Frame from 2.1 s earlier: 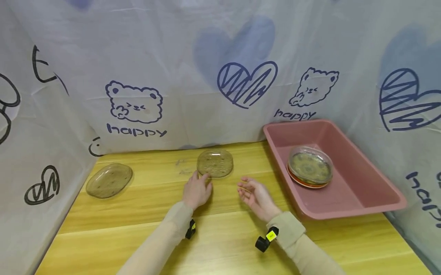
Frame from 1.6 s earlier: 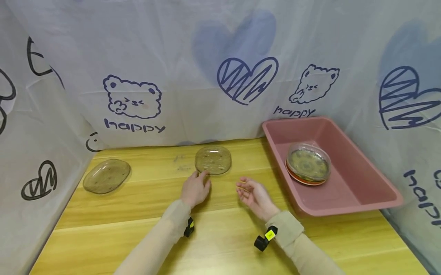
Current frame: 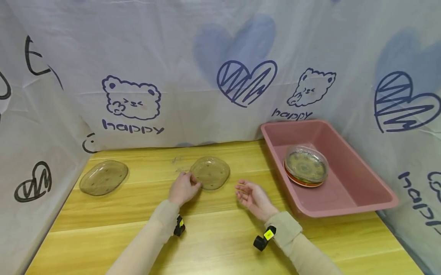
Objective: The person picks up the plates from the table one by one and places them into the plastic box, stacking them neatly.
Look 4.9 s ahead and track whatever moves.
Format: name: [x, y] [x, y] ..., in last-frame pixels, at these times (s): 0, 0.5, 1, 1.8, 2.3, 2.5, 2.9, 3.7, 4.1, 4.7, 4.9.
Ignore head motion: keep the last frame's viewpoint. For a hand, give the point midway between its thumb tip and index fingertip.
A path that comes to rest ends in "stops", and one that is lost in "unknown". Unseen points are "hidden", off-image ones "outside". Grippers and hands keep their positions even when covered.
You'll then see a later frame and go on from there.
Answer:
clear brown oval plate: [210, 173] [212, 180] [212, 186] [214, 187] [218, 183] [220, 182] [222, 180] [227, 181] [228, 182] [231, 180] [235, 178]
left hand: [199, 182] [196, 181] [195, 176] [198, 174] [200, 170] [202, 168] [203, 164] [209, 164] stops

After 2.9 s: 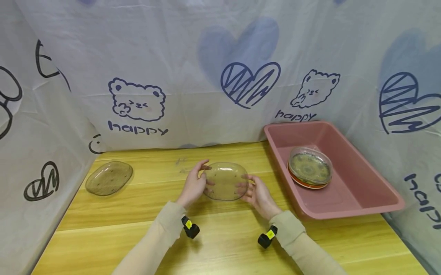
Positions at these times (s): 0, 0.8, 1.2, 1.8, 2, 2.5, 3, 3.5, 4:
clear brown oval plate: [225, 181] [230, 182] [232, 183] [235, 181] [238, 179] [244, 174] [257, 162] [282, 148] [304, 141]
left hand: [207, 164] [212, 165] [213, 166] [211, 164] [211, 164] [217, 164] [229, 165] [248, 166] [276, 175]
right hand: [243, 174] [241, 180] [242, 181] [245, 179] [249, 177] [255, 173] [269, 161] [290, 148] [310, 143]

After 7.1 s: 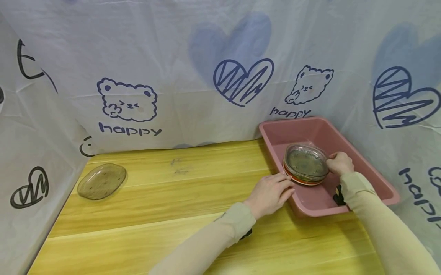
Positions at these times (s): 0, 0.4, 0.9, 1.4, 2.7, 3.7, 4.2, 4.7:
clear brown oval plate: [102, 181] [102, 181] [102, 181] [102, 181] [102, 181] [101, 181] [113, 180] [140, 180]
left hand: [289, 185] [289, 185] [289, 185] [271, 177] [160, 166] [138, 179] [145, 181] [160, 183]
right hand: [323, 159] [322, 164] [321, 158] [303, 142] [225, 165] [210, 178] [209, 180] [207, 181]

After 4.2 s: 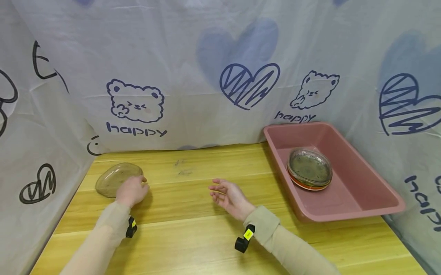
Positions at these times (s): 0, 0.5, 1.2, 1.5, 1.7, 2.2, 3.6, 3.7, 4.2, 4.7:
clear brown oval plate: [118, 180] [145, 180] [148, 185] [148, 185] [148, 185] [149, 184] [167, 182] [171, 183] [190, 180] [206, 181]
left hand: [150, 181] [164, 183] [135, 174] [130, 178] [131, 179] [135, 182] [152, 177] [156, 176] [174, 173] [189, 171]
right hand: [213, 181] [211, 183] [206, 185] [205, 186] [204, 187] [203, 188] [212, 187] [213, 187] [220, 185] [227, 178]

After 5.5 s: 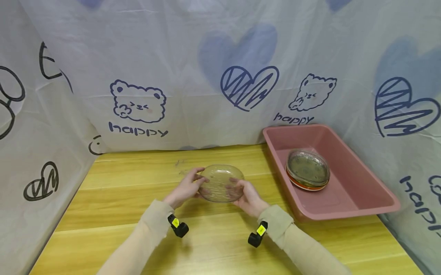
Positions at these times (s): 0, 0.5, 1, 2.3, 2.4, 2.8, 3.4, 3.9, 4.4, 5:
clear brown oval plate: [221, 183] [226, 182] [235, 179] [286, 154] [292, 153] [303, 154] [313, 160] [310, 164] stops
left hand: [204, 171] [208, 171] [209, 170] [248, 171] [252, 172] [270, 177] [291, 194] stops
right hand: [230, 181] [235, 181] [243, 178] [293, 158] [297, 157] [309, 156] [316, 157] [315, 157] [313, 159] [322, 161]

